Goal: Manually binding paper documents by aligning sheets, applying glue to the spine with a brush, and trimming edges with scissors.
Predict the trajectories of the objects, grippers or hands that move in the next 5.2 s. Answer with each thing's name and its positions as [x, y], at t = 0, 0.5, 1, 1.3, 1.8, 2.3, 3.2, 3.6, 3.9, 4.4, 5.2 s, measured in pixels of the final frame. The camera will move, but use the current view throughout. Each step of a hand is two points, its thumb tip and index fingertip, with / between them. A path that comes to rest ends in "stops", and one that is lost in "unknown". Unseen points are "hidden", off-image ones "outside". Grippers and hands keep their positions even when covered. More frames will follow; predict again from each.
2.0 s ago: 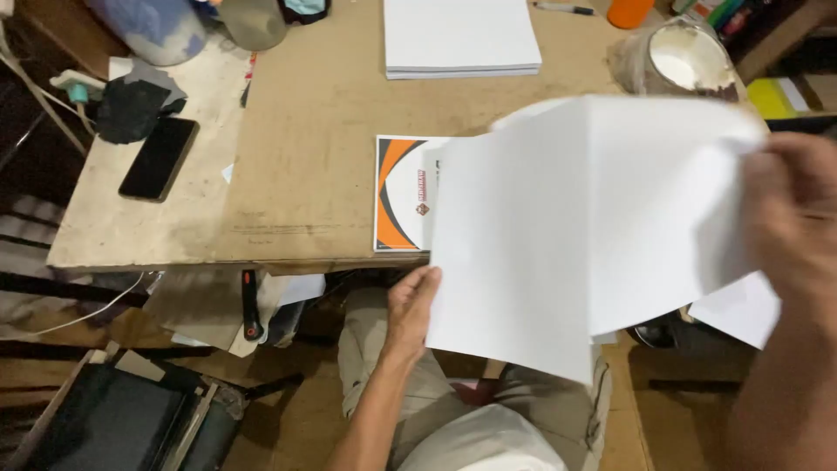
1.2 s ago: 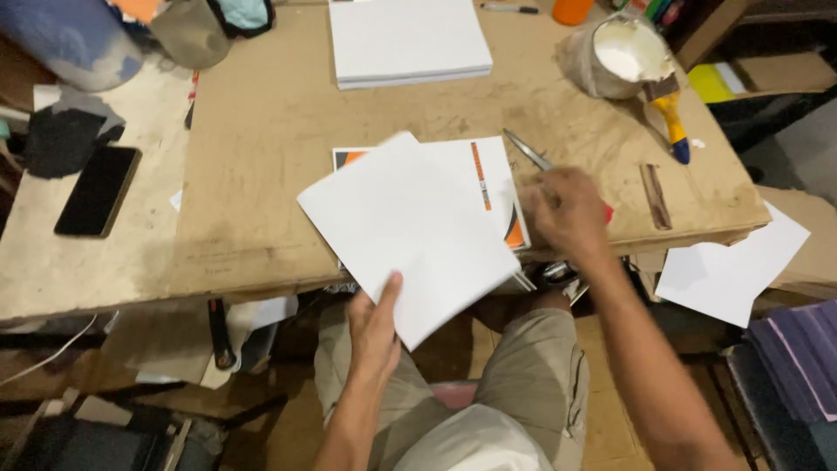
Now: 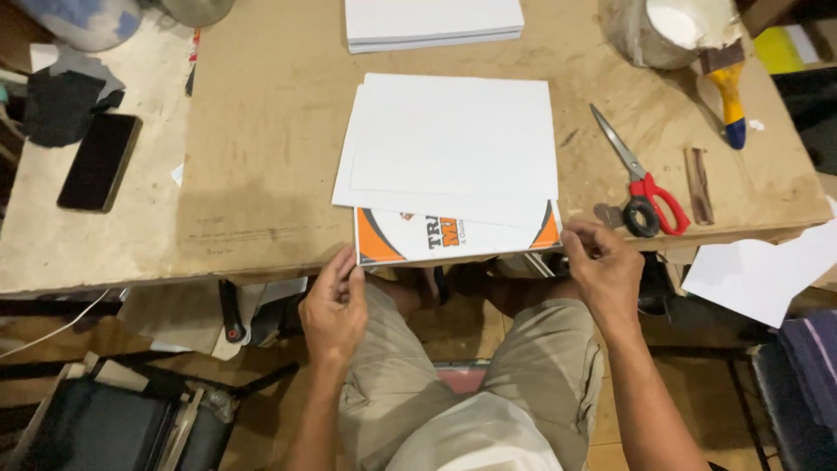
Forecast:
white paper sheet: [455, 136] [454, 135] [451, 168] [450, 166] [445, 162] [449, 159] [448, 174] stops
white paper sheet: [438, 203] [454, 202] [454, 239] [456, 237] [455, 237] [461, 237] hidden hidden hidden hidden hidden
left hand: [357, 270]/[346, 246] [343, 200]/[337, 176] [352, 252]/[336, 230] [349, 258]/[340, 239] [344, 256]/[338, 239] [357, 255]/[343, 224] [357, 258]/[346, 242] [346, 262]/[345, 243] stops
right hand: [559, 235]/[565, 226] [552, 189]/[553, 175] [572, 215]/[569, 192] [577, 238]/[574, 222] [571, 237]/[569, 221] [561, 228]/[563, 211] [573, 237]/[573, 219] stops

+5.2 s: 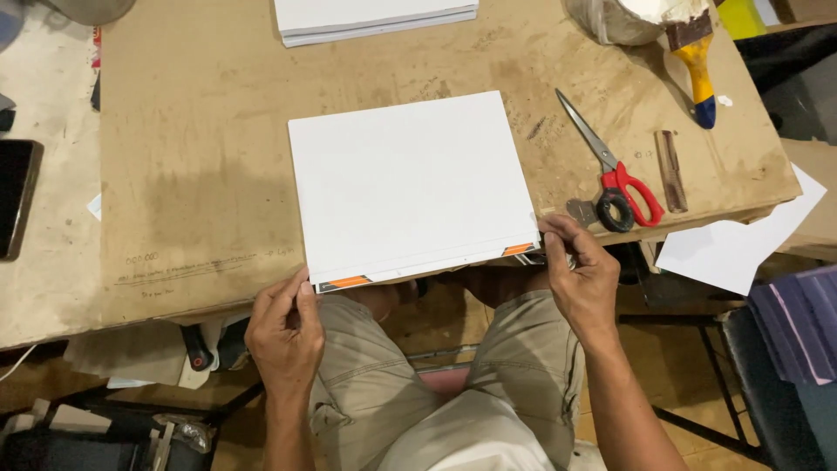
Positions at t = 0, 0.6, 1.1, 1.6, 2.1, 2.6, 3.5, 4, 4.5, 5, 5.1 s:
left hand: [306, 289]/[304, 269] [309, 297]/[308, 278] [310, 297]/[308, 280] [311, 305]/[307, 292] [322, 304]/[315, 289] [315, 301]/[300, 282] [319, 299]/[309, 281] [319, 303]/[313, 282] [335, 229]/[330, 208] [338, 205]/[340, 188] [299, 223]/[304, 206]
right hand: [550, 237]/[546, 219] [552, 241]/[550, 227] [550, 240]/[552, 227] [548, 255]/[552, 243] [546, 250]/[550, 243] [550, 247]/[552, 236] [550, 248]/[549, 237] [553, 247]/[554, 239] [616, 199]/[621, 189] [557, 221]/[554, 211] [564, 228]/[556, 216]

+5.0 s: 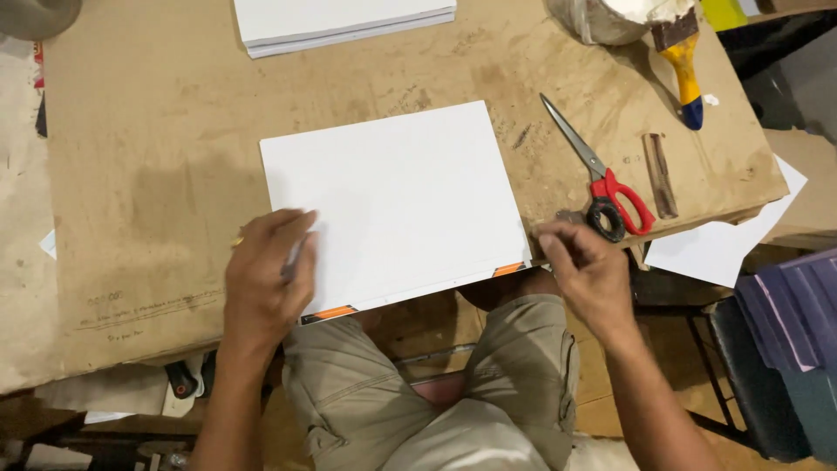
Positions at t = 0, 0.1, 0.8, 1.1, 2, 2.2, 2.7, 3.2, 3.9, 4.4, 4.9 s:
orange and white training manual: [416, 293] [418, 290] [419, 294] [416, 297] [397, 301] stops
glue brush with yellow and blue handle: [684, 68] [684, 68] [684, 68] [684, 68] [684, 68] [682, 54] outside [722, 15] [767, 143] [501, 290] [410, 321]
left hand: [312, 237]/[313, 218] [270, 258]/[274, 240] [275, 307]/[274, 278] [272, 307]/[280, 283] [287, 274]/[278, 254] [391, 258]/[380, 210] [418, 295]/[394, 218] [419, 295]/[395, 218] [405, 286]/[392, 222] [384, 263]/[389, 228] [388, 244]/[386, 228]
right hand: [545, 239]/[540, 229] [551, 247]/[543, 235] [543, 248]/[536, 236] [543, 248]/[532, 239] [580, 210]/[577, 206] [702, 50]/[679, 58] outside unknown

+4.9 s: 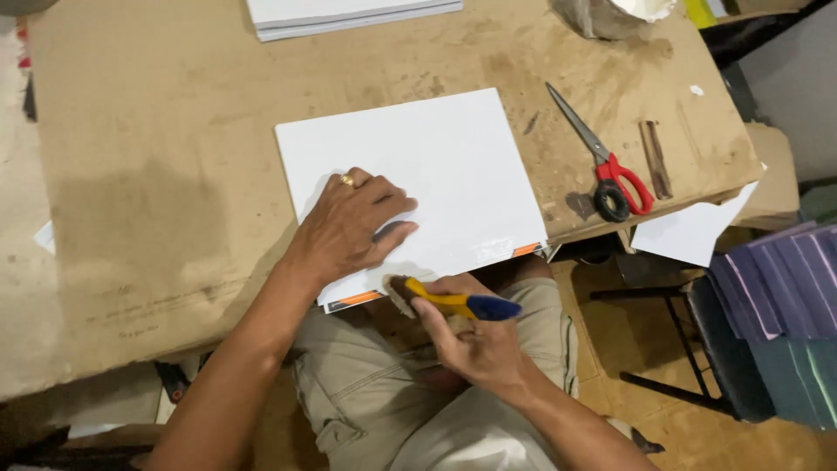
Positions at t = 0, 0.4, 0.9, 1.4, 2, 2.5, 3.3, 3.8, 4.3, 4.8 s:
glue brush with yellow and blue handle: [442, 300] [651, 260] [359, 362] [628, 310] [432, 329] [452, 329] [392, 318] [618, 282] [781, 223] [676, 30]
right hand: [429, 304]/[440, 280] [609, 247]/[623, 243] [356, 360]/[355, 341] [619, 304]/[606, 296] [432, 333]/[432, 313] [433, 326]/[444, 313] [391, 332]/[392, 314] [579, 278]/[579, 269] [766, 201]/[756, 208] [683, 29]/[654, 38]

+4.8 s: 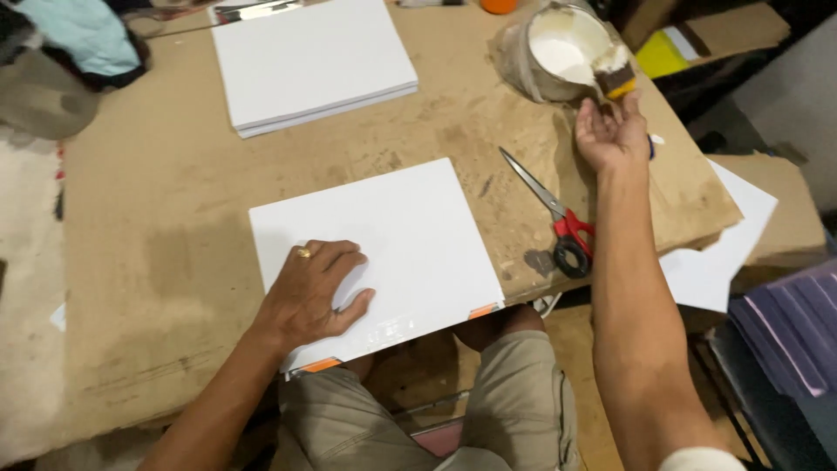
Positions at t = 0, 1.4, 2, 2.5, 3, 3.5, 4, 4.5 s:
white paper sheet: [375, 262] hidden hidden hidden hidden outside [540, 235] [411, 257]
white paper sheet: hidden [372, 285] [388, 271] [366, 261] [75, 355] [76, 391] stops
glue brush with yellow and blue handle: [623, 89] hidden [622, 122] stops
left hand: [368, 294]/[362, 262] [221, 228]/[198, 207] [312, 263]/[249, 199] [276, 239]/[263, 214] outside [389, 376]/[348, 295] outside [214, 363]/[193, 298]

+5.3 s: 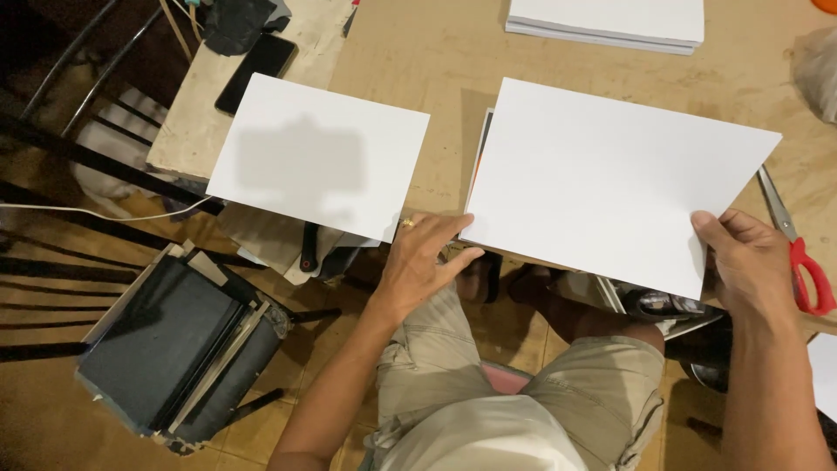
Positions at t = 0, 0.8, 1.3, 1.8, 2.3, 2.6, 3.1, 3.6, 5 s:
white paper sheet: [608, 181] [577, 192] [572, 194] [580, 193] [583, 187] [588, 178] [581, 174] stops
orange and white training manual: [483, 144] hidden hidden hidden [574, 256] [576, 246] hidden hidden hidden
left hand: [480, 251]/[471, 220] [478, 249]/[469, 230] [479, 249]/[471, 230] [477, 250]/[470, 234] [490, 241]/[479, 227] [492, 232]/[479, 217] [571, 256]/[592, 263] [458, 214]/[471, 233] [562, 247]/[581, 235]
right hand: [696, 217]/[694, 210] [679, 212]/[693, 198] [673, 213]/[687, 202] [674, 294]/[672, 288] [681, 283]/[676, 281] [676, 271]/[675, 270] [661, 265]/[667, 263] [660, 265]/[664, 269] [698, 268]/[695, 267]

